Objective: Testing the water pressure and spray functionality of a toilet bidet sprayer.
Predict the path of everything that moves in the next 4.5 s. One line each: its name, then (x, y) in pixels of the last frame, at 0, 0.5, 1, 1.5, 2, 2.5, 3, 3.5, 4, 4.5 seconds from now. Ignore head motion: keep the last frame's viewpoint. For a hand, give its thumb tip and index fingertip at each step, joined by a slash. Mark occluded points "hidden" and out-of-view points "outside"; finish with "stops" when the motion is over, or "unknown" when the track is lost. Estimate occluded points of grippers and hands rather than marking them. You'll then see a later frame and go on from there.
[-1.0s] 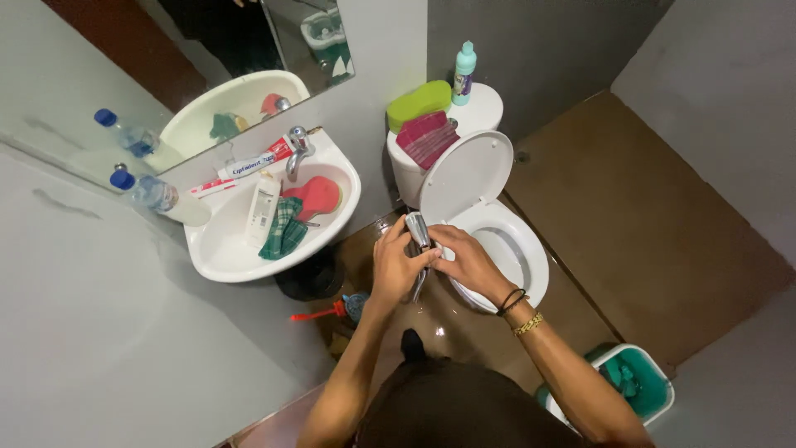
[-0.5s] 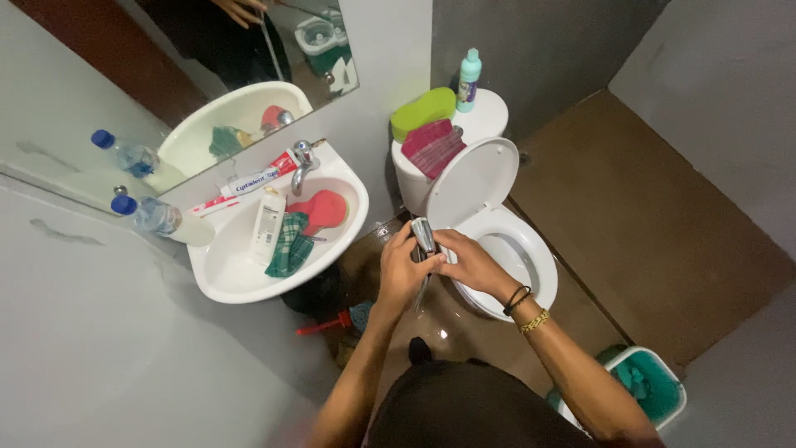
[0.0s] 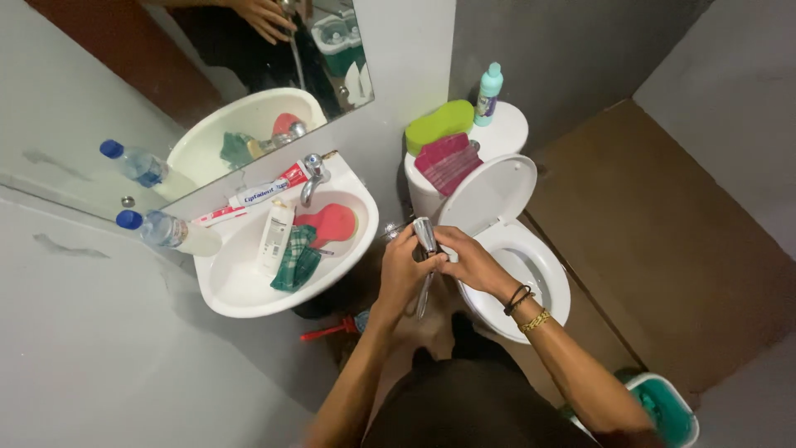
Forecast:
chrome bidet sprayer: (425, 238) (425, 192) (418, 182) (400, 185) (398, 184) (408, 181) (401, 185) (388, 186) (383, 190) (374, 193)
left hand: (445, 258)/(431, 236) (444, 207)/(431, 192) (436, 194)/(420, 173) (417, 199)/(400, 178) (410, 196)/(392, 173) (416, 186)/(398, 167) (412, 191)/(393, 178) (397, 191)/(385, 183) (394, 195)/(379, 192) (387, 205)/(374, 198)
right hand: (435, 266)/(424, 236) (439, 221)/(426, 192) (433, 203)/(419, 176) (410, 204)/(395, 177) (408, 205)/(396, 178) (419, 204)/(405, 176) (414, 200)/(400, 179) (399, 198)/(386, 178) (391, 198)/(380, 180) (387, 198)/(373, 182)

